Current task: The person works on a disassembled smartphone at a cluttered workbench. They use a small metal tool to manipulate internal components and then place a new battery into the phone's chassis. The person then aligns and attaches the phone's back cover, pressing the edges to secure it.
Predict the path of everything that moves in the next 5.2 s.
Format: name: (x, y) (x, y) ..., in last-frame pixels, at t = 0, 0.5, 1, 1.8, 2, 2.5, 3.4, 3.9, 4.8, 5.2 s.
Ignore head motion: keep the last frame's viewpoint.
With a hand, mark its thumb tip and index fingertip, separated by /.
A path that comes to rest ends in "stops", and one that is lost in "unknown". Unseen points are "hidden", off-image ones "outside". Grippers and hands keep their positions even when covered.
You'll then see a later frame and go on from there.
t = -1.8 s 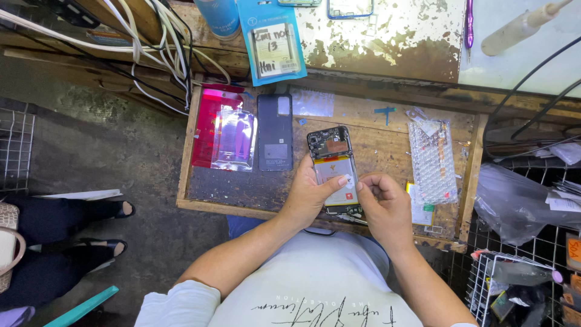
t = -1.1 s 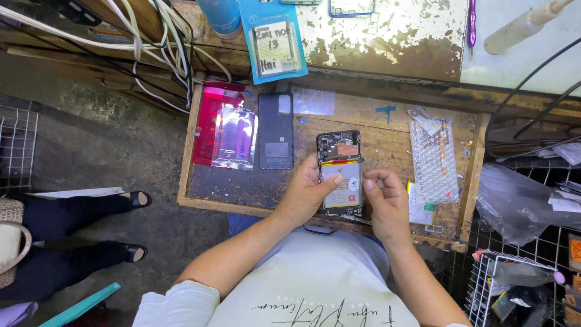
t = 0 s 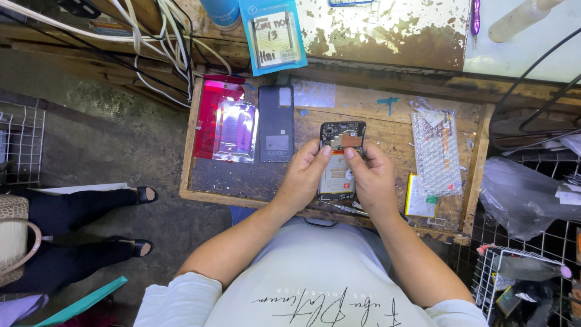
disassembled smartphone: (340, 161) (338, 165) (338, 168) (332, 168) (339, 166) (336, 170) (337, 169) (344, 174) stops
left hand: (328, 149)/(340, 146) (331, 155)/(340, 150) (334, 158)/(340, 152) (325, 149)/(337, 148) (326, 158)/(340, 151) (327, 166)/(330, 144) (324, 172)/(323, 145) (332, 180)/(332, 152) (337, 184)/(332, 162) (335, 181)/(330, 164)
right hand: (349, 152)/(344, 148) (347, 158)/(343, 151) (347, 163)/(343, 155) (340, 170)/(340, 155) (346, 167)/(346, 154) (359, 171)/(350, 162) (341, 191)/(351, 158) (376, 171)/(369, 160) (367, 166)/(369, 165) (364, 173)/(364, 163)

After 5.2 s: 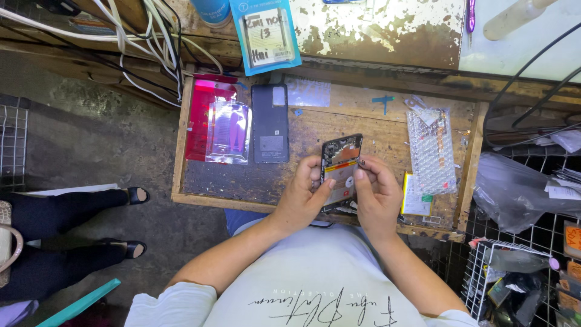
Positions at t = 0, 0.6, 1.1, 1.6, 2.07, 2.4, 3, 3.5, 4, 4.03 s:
disassembled smartphone: (340, 173) (342, 179) (342, 180) (340, 184) (340, 189) (341, 190) (334, 186) stops
left hand: (332, 182)/(326, 164) (333, 184)/(330, 163) (332, 187)/(332, 166) (333, 189)/(334, 168) (334, 193)/(337, 173) (335, 195)/(338, 175) (328, 188)/(331, 168) stops

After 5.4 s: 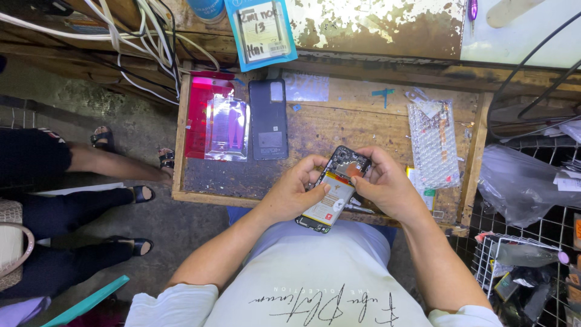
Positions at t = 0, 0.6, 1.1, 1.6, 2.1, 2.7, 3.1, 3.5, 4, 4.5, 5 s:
disassembled smartphone: (333, 189) (332, 187) (331, 186) (330, 183) (333, 179) (337, 176) (332, 155) (332, 157) stops
left hand: (329, 187)/(334, 167) (327, 186)/(332, 168) (325, 182)/(330, 165) (324, 179)/(327, 162) (324, 178)/(328, 160) (316, 188)/(347, 164) (342, 193)/(328, 143) (344, 190)/(331, 145) (345, 189)/(334, 151) (347, 193)/(332, 150) (347, 195)/(329, 149)
right hand: (352, 179)/(352, 155) (350, 177)/(349, 155) (352, 175)/(347, 151) (353, 176)/(351, 147) (354, 173)/(353, 144) (360, 167)/(360, 135) (362, 160)/(362, 151) (348, 163)/(348, 163) (348, 162)/(349, 164) (350, 164)/(351, 165) (349, 167)/(351, 168)

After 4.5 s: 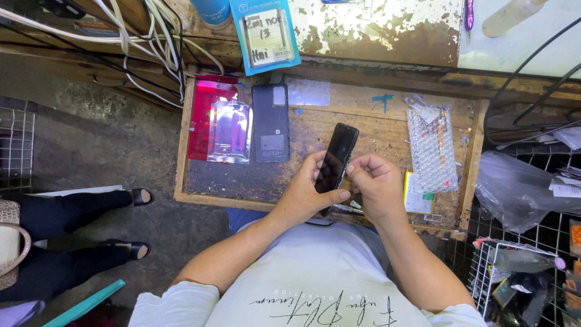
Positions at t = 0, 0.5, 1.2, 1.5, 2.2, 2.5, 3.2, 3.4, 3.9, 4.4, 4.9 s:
disassembled smartphone: (335, 164) (335, 163) (333, 163) (332, 164) (335, 161) (335, 160) (336, 160) (334, 165) (336, 168) (338, 174) (335, 177)
left hand: (347, 196)/(334, 154) (348, 198)/(330, 153) (346, 198)/(325, 151) (346, 199)/(324, 151) (348, 198)/(325, 147) (348, 197)/(325, 147) (347, 197)/(326, 148) (344, 199)/(334, 152) (342, 201)/(337, 156) (338, 201)/(343, 165) (323, 191)/(344, 177)

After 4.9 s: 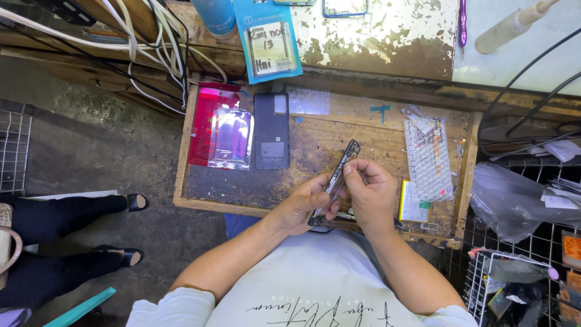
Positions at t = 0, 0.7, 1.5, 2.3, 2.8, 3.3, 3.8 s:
disassembled smartphone: (334, 182) (335, 182) (337, 185) (339, 188) (337, 180) (328, 162) (332, 158)
left hand: (322, 195)/(342, 182) (311, 190)/(344, 188) (332, 203)/(344, 175) (326, 198)/(347, 192) (332, 198)/(341, 175) (341, 194)/(326, 149) (341, 192)/(312, 144)
right hand: (348, 168)/(346, 167) (346, 173)/(344, 171) (349, 171)/(349, 172) (352, 172)/(351, 177) (385, 172)/(382, 179) (360, 183)/(355, 178) (344, 173)/(344, 161)

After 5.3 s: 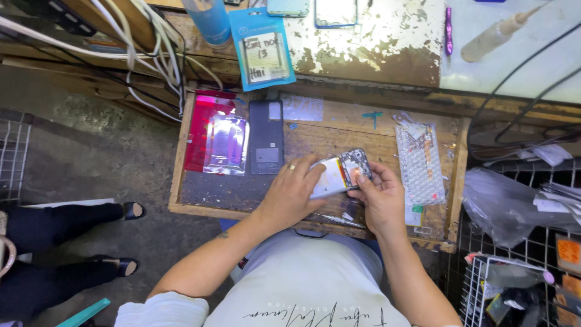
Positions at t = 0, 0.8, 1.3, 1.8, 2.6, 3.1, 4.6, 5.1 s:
disassembled smartphone: (336, 174) (328, 164) stops
left hand: (322, 203)/(322, 166) (316, 187)/(321, 161) (321, 185)/(328, 160) (319, 185)/(326, 162) (279, 181)/(271, 161) (262, 174)/(256, 154) (295, 177)/(291, 156) (312, 186)/(311, 162)
right hand: (359, 175)/(363, 162) (371, 211)/(372, 196) (363, 213)/(361, 203) (361, 214)/(359, 202) (409, 194)/(420, 182) (411, 142)/(416, 126) (379, 188)/(380, 179) (367, 75)/(369, 71)

